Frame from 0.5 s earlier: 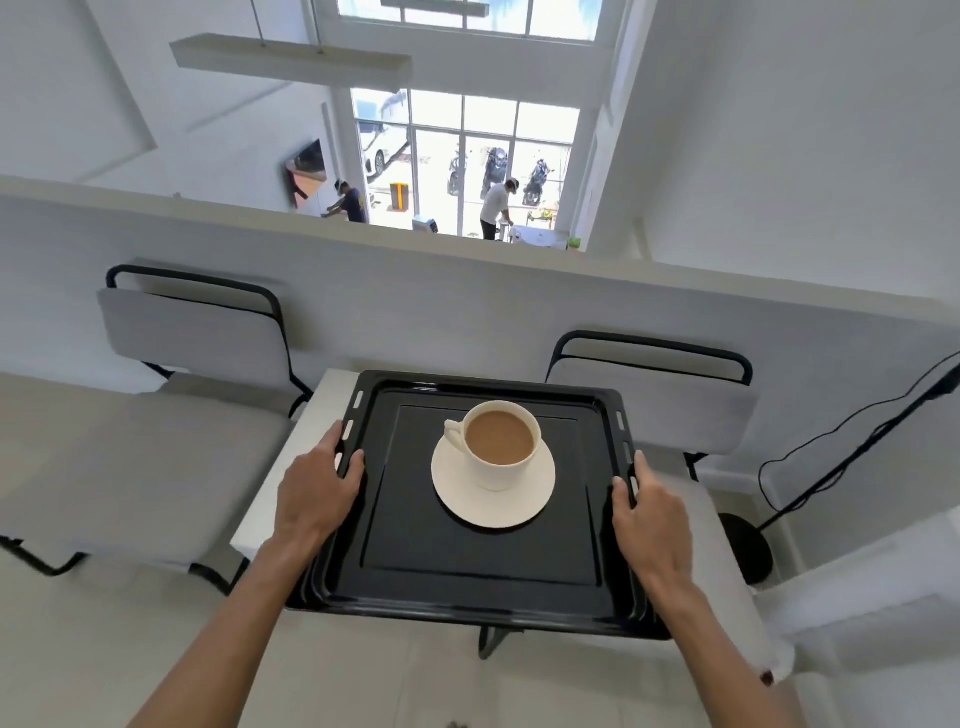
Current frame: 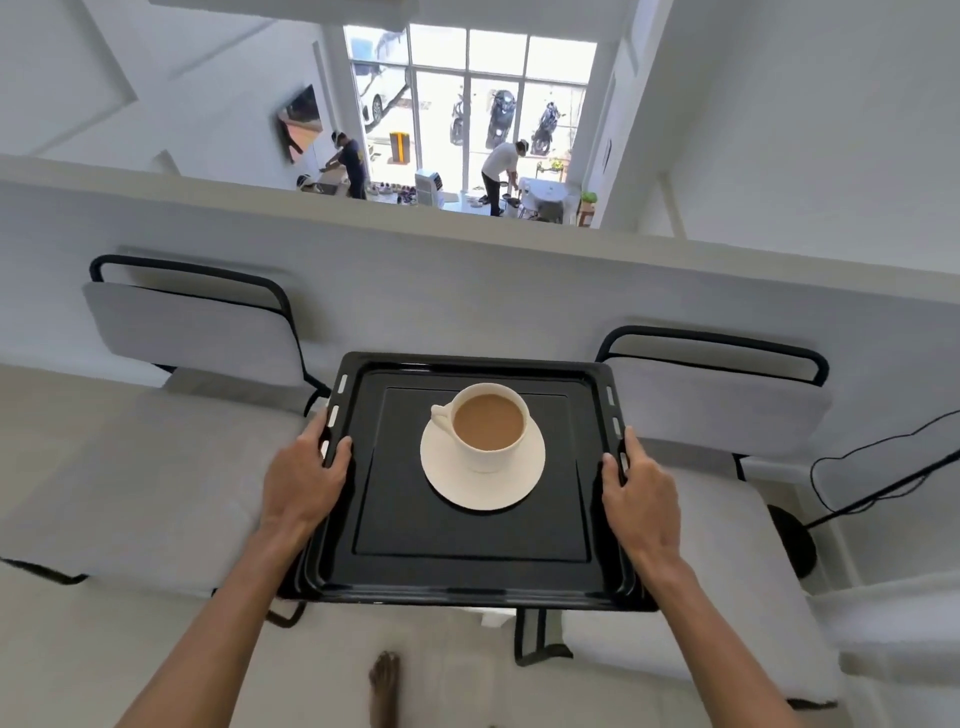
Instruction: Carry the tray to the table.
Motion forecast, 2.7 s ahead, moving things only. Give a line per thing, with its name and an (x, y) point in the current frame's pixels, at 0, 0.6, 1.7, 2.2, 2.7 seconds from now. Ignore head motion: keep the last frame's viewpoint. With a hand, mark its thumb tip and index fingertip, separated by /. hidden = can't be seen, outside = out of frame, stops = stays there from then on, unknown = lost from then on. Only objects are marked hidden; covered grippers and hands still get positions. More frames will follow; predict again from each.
black tray with cup and saucer: (475, 477) (414, 434) (421, 452) (420, 447) (422, 442)
left hand: (347, 436)/(330, 404) (330, 395)/(321, 367) (362, 428)/(354, 417) stops
right hand: (610, 452)/(631, 423) (517, 433)/(538, 412) (491, 453)/(506, 442) (488, 447)/(502, 438) (489, 443)/(502, 434)

